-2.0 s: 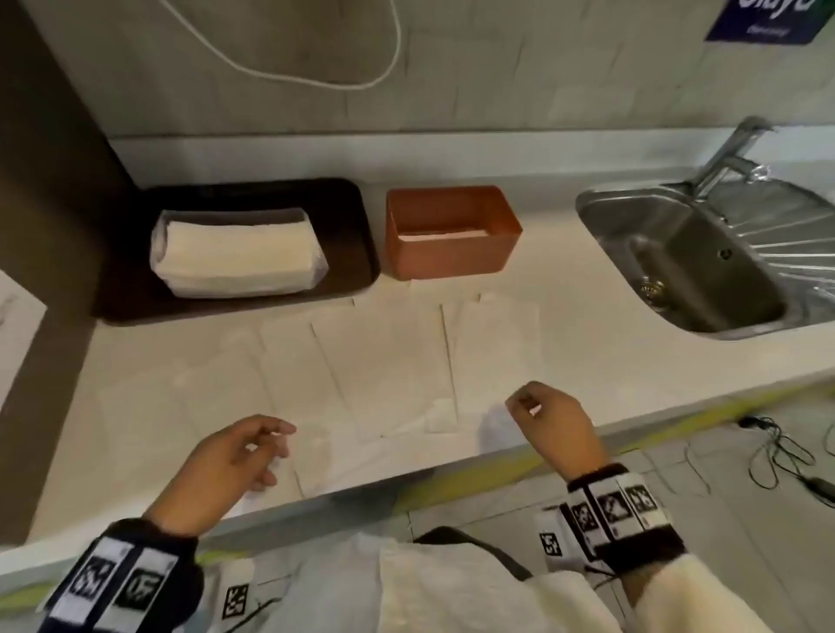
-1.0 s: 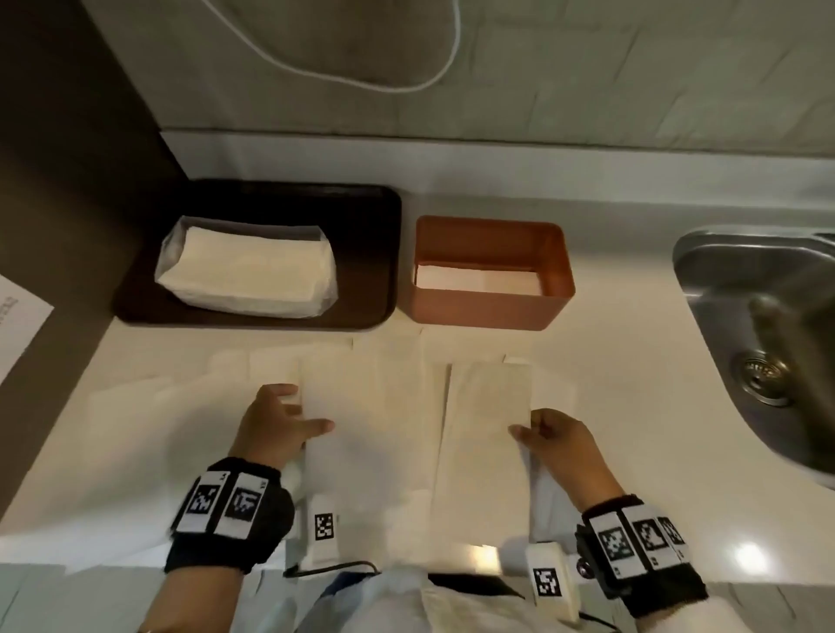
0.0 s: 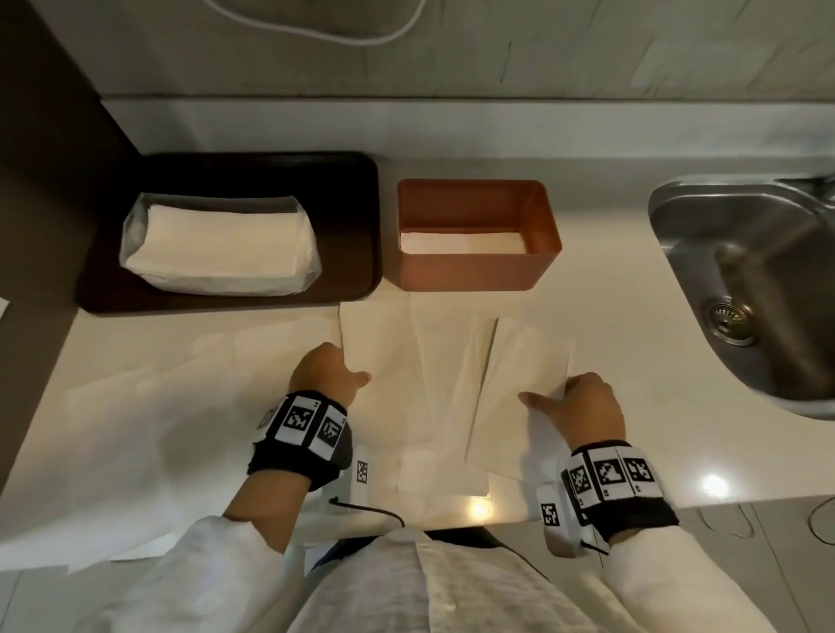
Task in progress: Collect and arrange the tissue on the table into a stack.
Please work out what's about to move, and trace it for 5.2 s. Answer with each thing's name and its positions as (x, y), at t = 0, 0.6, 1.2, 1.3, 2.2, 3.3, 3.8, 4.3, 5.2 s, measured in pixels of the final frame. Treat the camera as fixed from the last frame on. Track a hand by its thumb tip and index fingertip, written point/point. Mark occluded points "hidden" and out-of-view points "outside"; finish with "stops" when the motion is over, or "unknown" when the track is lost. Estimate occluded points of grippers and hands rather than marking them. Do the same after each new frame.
stack of white tissues: (444, 395) (407, 369) (360, 413) (356, 414) (391, 411) (484, 335) (286, 423) (194, 468) (306, 384)
left hand: (368, 374)/(342, 363) (349, 364)/(351, 360) (261, 405)/(256, 408) (269, 409)/(250, 411) (323, 386)/(285, 349) (290, 347)/(304, 342) (16, 382)/(38, 363) (115, 439)/(124, 448) (287, 345)/(289, 343)
right hand: (519, 395)/(560, 401) (446, 352)/(459, 355) (426, 367)/(450, 372) (421, 375)/(441, 368) (458, 411)/(489, 378) (488, 331)/(498, 293) (310, 411)/(307, 379) (304, 440)/(323, 403) (318, 391)/(311, 356)

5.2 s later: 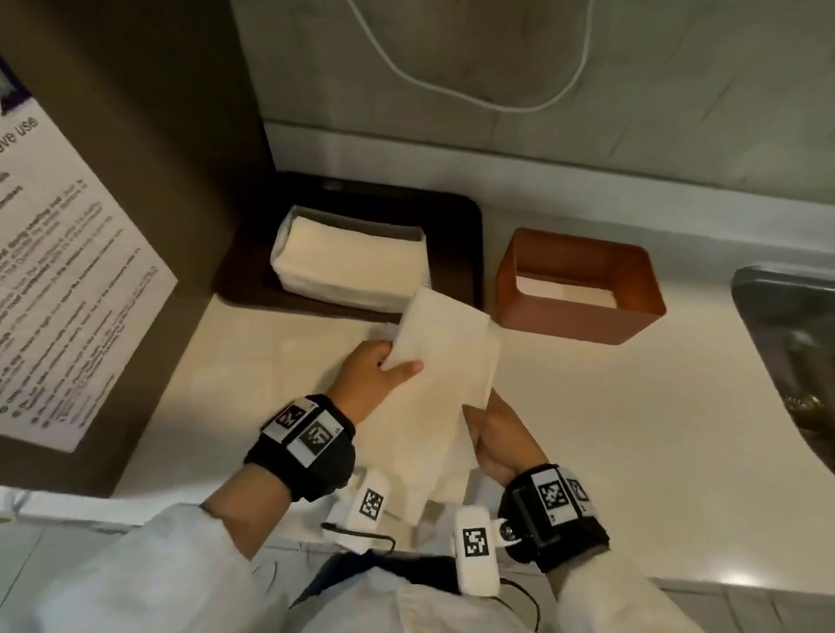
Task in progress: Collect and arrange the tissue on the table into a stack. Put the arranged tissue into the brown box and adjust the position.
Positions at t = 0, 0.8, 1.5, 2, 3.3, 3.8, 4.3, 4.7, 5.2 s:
stack of white tissues: (434, 398) (456, 395) (459, 406) (397, 384) (395, 368) (359, 416) (315, 387) (354, 403) (432, 337)
left hand: (420, 359)/(417, 358) (318, 303)/(321, 266) (446, 387)/(448, 344) (312, 391)/(266, 369) (243, 428)/(223, 413) (256, 429)/(232, 425) (275, 370)/(285, 357) (345, 403)/(319, 419) (404, 346)/(408, 317)
right hand: (441, 406)/(435, 373) (504, 367)/(482, 366) (463, 385)/(465, 364) (410, 365)/(435, 365) (423, 349)/(427, 336) (388, 384)/(409, 370) (371, 391)/(397, 362) (361, 402)/(380, 388) (459, 353)/(475, 316)

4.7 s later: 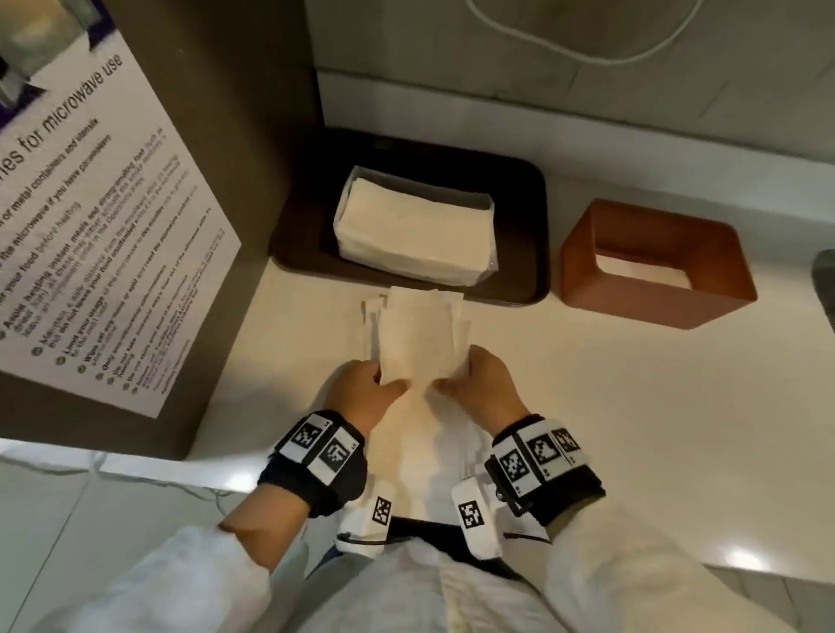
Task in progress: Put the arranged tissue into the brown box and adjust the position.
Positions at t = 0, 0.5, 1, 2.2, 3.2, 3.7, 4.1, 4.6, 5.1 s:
stack of white tissues: (421, 378) (516, 316) outside (705, 232) (723, 221) (689, 208) (756, 222) (694, 223) (690, 231)
left hand: (412, 378)/(386, 394) (488, 325)/(494, 294) (794, 117)/(799, 58) (673, 242)/(670, 187) (688, 219)/(691, 173) (677, 199)/(680, 164) (719, 246)/(728, 163) (669, 228)/(645, 198) (670, 240)/(655, 196)
right hand: (431, 378)/(446, 364) (544, 335)/(559, 295) outside (721, 253)/(751, 208) (750, 222)/(771, 184) (718, 250)/(727, 234) (768, 209)/(802, 140) (711, 255)/(736, 207) (699, 251)/(716, 209)

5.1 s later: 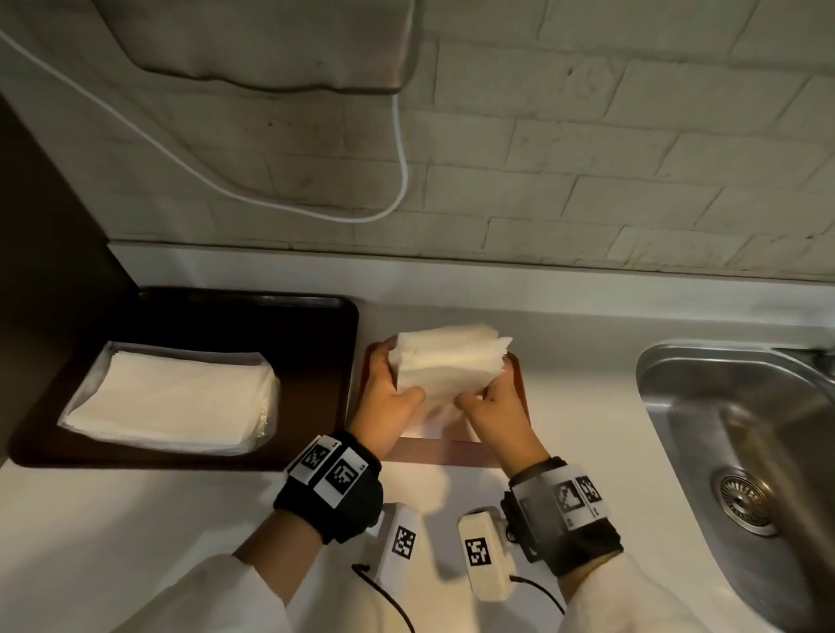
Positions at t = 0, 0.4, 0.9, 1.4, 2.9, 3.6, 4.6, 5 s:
stack of white tissues: (446, 376) (438, 372) (446, 375) (443, 375) (441, 394) (432, 394) (431, 396) (439, 395)
left hand: (423, 390)/(408, 343) (413, 376)/(405, 339) (415, 371)/(404, 335) (414, 372)/(402, 331) (446, 378)/(456, 351) (445, 361)/(446, 363) (447, 366)/(451, 362) (448, 376)/(443, 379)
right hand: (456, 397)/(471, 349) (456, 377)/(464, 348) (471, 379)/(479, 343) (463, 381)/(479, 342) (479, 368)/(459, 353) (465, 363)/(455, 344) (470, 360)/(451, 358) (461, 360)/(452, 360)

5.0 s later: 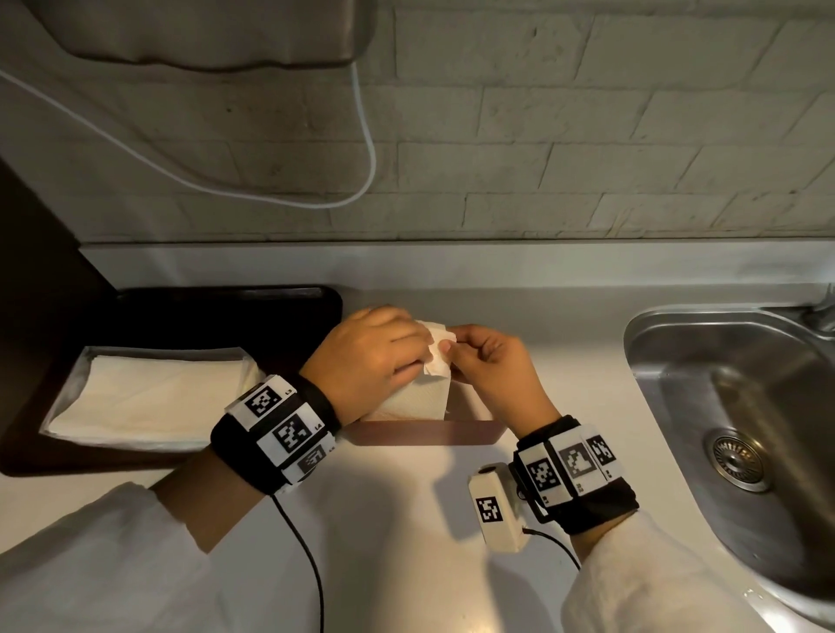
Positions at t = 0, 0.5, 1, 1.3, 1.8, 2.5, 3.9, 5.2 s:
left hand: (425, 355)/(421, 359) (434, 340)/(441, 335) (435, 338)/(436, 326) (428, 346)/(437, 329) (422, 351)/(427, 345) (418, 347)/(425, 343) (408, 350)/(427, 347) (394, 366)/(375, 333)
right hand: (439, 339)/(429, 340) (452, 340)/(438, 333) (458, 344)/(443, 341) (453, 338)/(435, 342) (448, 338)/(440, 338) (443, 344)/(435, 337) (459, 331)/(446, 320) (432, 351)/(443, 328)

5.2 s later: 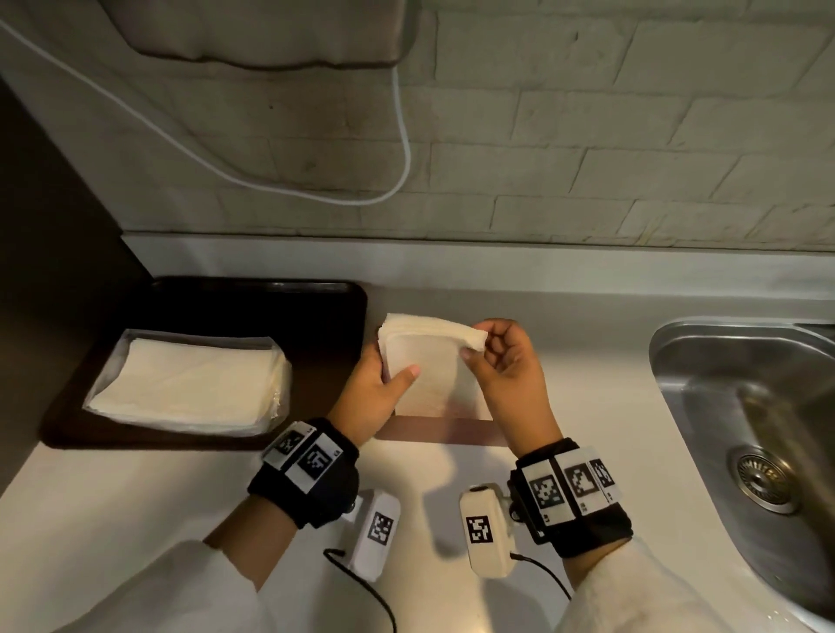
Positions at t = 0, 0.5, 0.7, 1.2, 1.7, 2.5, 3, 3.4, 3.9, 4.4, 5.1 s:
stack of white tissues: (432, 364) (439, 351) (448, 353) (445, 354) (412, 310) (443, 351) (439, 360) (438, 366) (432, 320) (450, 376) (448, 389)
left hand: (420, 362)/(402, 329) (419, 369)/(405, 329) (410, 361)/(397, 316) (417, 359)/(402, 324) (381, 320)/(383, 295) (416, 340)/(415, 312) (428, 343)/(399, 280) (453, 353)/(476, 302) (366, 277)/(340, 264) (397, 365)/(407, 345) (384, 389)/(389, 377)
right hand: (460, 349)/(472, 327) (466, 370)/(480, 329) (466, 364)/(471, 331) (467, 360)/(478, 340) (477, 346)/(491, 328) (471, 349)/(489, 318) (466, 361)/(467, 344) (465, 369)/(455, 342) (512, 334)/(524, 308) (512, 355)/(515, 343) (499, 397)/(503, 382)

